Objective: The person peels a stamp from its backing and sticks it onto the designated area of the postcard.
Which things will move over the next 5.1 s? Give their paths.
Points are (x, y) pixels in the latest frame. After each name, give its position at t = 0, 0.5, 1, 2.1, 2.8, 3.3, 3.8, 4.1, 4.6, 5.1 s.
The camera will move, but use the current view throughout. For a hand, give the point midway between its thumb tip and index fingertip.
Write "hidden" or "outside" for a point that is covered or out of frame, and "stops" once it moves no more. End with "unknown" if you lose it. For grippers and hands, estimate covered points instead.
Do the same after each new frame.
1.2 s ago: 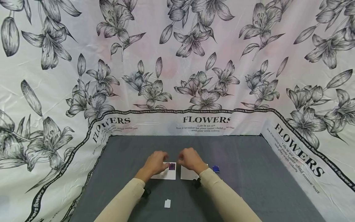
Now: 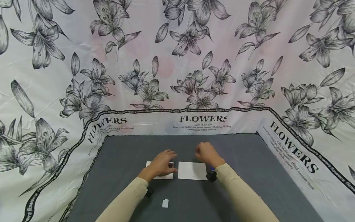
left hand: (180, 162) (182, 166) (183, 168) stops
right hand: (199, 152) (206, 154) (212, 157) (217, 164) (219, 165) (220, 164) (220, 164) (220, 163) (219, 163) (217, 163)

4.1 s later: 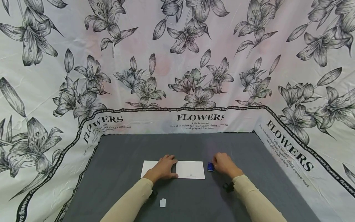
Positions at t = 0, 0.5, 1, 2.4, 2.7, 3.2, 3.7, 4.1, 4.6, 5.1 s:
blue stamp: (211, 166) (210, 166) (208, 167) (201, 171) (199, 173) (198, 173) (198, 171) (197, 171) (195, 171) (194, 171)
right hand: (217, 162) (216, 162) (214, 162) (207, 166) (205, 168) (204, 168) (203, 167) (203, 166) stops

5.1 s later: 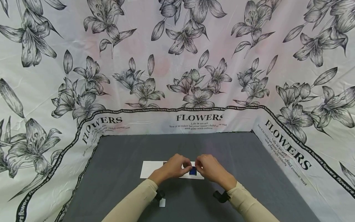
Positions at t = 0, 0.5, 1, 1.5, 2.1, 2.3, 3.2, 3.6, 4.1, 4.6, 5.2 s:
blue stamp: (193, 171) (193, 171) (193, 170) (192, 168) (193, 168) (192, 166) stops

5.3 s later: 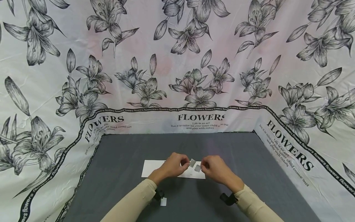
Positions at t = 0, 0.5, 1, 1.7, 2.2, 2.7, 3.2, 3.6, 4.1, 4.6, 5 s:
white stamp backing paper: (198, 168) (194, 173) (193, 179) (190, 188) (190, 192) (192, 195) stops
right hand: (205, 166) (201, 171) (199, 176) (196, 184) (196, 187) (197, 188) (198, 187) (198, 183) (198, 179) (197, 173) (195, 169)

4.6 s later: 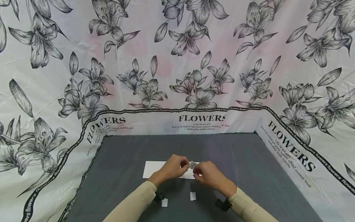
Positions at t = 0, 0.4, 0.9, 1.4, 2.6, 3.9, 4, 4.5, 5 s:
blue stamp: (192, 165) (192, 165) (191, 165) (192, 165) (192, 163) (194, 165) (194, 164) (197, 161) (200, 160)
left hand: (191, 166) (192, 166) (193, 167) (194, 167) (193, 165) (194, 161) (194, 161) (196, 158) (199, 157)
right hand: (198, 174) (196, 170) (195, 168) (195, 169) (197, 166) (199, 163) (200, 163) (202, 159) (205, 158)

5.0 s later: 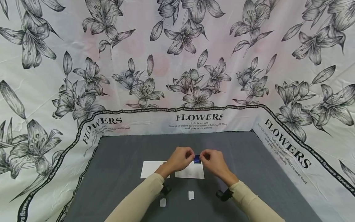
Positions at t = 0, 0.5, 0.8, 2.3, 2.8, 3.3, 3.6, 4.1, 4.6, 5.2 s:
left hand: (197, 156) (199, 156) (200, 157) (199, 160) (199, 161) (199, 162) (198, 162) (198, 162) (199, 163) (200, 165)
right hand: (202, 157) (204, 157) (206, 157) (205, 161) (205, 162) (205, 162) stops

